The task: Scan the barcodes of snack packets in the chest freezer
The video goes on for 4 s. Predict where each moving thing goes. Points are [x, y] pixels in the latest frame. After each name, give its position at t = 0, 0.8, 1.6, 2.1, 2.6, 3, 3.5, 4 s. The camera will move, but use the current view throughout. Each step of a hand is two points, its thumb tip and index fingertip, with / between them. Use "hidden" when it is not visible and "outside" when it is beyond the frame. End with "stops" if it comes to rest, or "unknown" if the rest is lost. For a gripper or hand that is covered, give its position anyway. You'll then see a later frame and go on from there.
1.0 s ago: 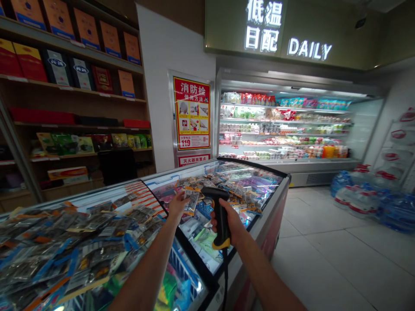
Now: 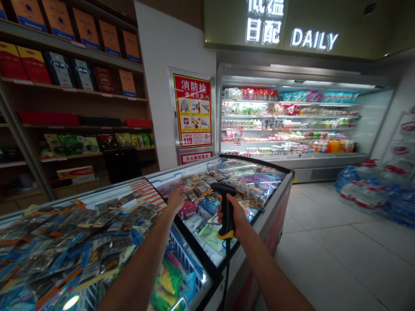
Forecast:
black and yellow barcode scanner: [226, 208] [215, 214] [214, 211] [213, 204] [204, 206] [209, 209] stops
small clear snack packet: hidden [169, 215] [181, 190] hidden hidden hidden hidden hidden
clear brown snack packet: hidden hidden hidden hidden hidden [170, 208] [177, 202] [182, 196]
left hand: [185, 195]/[185, 191] [169, 210]/[168, 201] [183, 193]/[177, 184] unknown
right hand: [227, 193]/[221, 200] [214, 198]/[209, 207] [214, 195]/[208, 204] [213, 191]/[209, 199] [203, 193]/[200, 201] [208, 195]/[204, 203] stops

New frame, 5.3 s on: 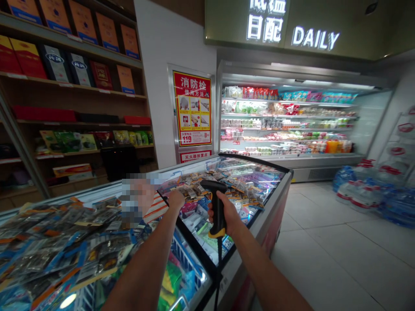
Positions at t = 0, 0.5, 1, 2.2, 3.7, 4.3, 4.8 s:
black and yellow barcode scanner: [217, 206] [201, 213] [203, 213] [208, 212] [220, 206] [223, 207] [204, 218]
right hand: [216, 190]/[211, 199] [202, 197]/[195, 204] [202, 196]/[196, 204] [208, 196]/[203, 204] [218, 191]/[214, 199] [223, 191]/[219, 199] [204, 201]/[199, 210]

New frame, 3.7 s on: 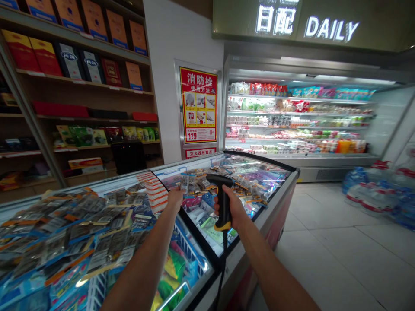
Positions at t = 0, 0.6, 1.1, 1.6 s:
black and yellow barcode scanner: [223, 200] [226, 201] [208, 211] [207, 215]
right hand: [222, 185]/[218, 193] [227, 186]/[222, 193] [208, 195]/[203, 203] [206, 198]/[201, 207]

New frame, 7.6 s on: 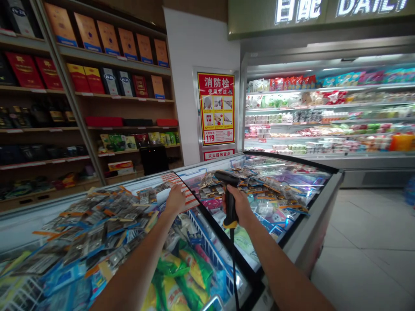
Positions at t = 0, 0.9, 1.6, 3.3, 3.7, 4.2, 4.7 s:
black and yellow barcode scanner: [230, 198] [228, 204] [232, 201] [251, 209] [253, 211] [259, 214] [252, 219]
dark snack packet with white label: hidden hidden [185, 201] [214, 180] hidden hidden hidden
yellow-edged dark snack packet: hidden [197, 243] [197, 243] [197, 243] [197, 243] [197, 237] [215, 191]
left hand: [185, 192]/[187, 186] [192, 218]/[184, 204] [180, 209]/[176, 204] [216, 184]/[215, 180] [211, 207]/[212, 199] [203, 235]/[208, 225] [218, 187]/[216, 183]
right hand: [227, 185]/[223, 192] [226, 190]/[223, 196] [230, 188]/[227, 193] [251, 193]/[245, 200] [253, 195]/[246, 201] [259, 199]/[253, 206] [252, 199]/[243, 206]

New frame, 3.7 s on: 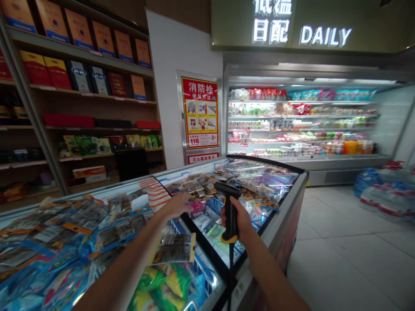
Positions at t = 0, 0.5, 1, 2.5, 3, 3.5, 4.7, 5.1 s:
black and yellow barcode scanner: [230, 211] [235, 214] [228, 218] [231, 208] [218, 213] [217, 217] [223, 207] [223, 212]
yellow-edged dark snack packet: [174, 248] [175, 243] [196, 194] hidden hidden hidden hidden hidden
blue-edged snack packet: hidden hidden hidden hidden [150, 220] [170, 209] [179, 191] [175, 194]
left hand: [191, 210]/[191, 203] [181, 240]/[186, 229] [198, 190]/[196, 186] [186, 187]/[186, 182] [156, 210]/[151, 208] [167, 196]/[164, 196] [169, 186]/[167, 187] [166, 187]/[164, 188]
right hand: [230, 196]/[224, 202] [235, 199]/[230, 206] [228, 199]/[220, 207] [233, 195]/[227, 200] [219, 198]/[211, 205] [217, 201]/[210, 209] [218, 194]/[215, 203] [218, 198]/[214, 207]

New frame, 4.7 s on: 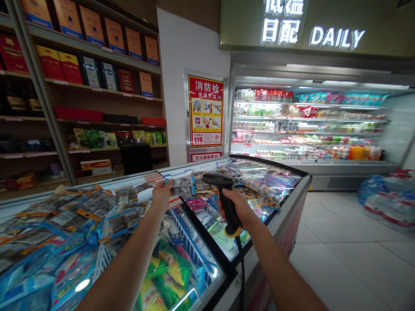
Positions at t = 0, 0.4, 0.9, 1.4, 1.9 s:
black and yellow barcode scanner: [227, 202] [226, 207] [235, 199] [238, 203] [230, 206]
blue-edged snack packet: [184, 186] [180, 188] [193, 181] [203, 175] hidden
right hand: [222, 189]/[218, 198] [222, 193]/[217, 202] [236, 186]/[231, 192] [241, 191]/[234, 196] [232, 193]/[226, 200]

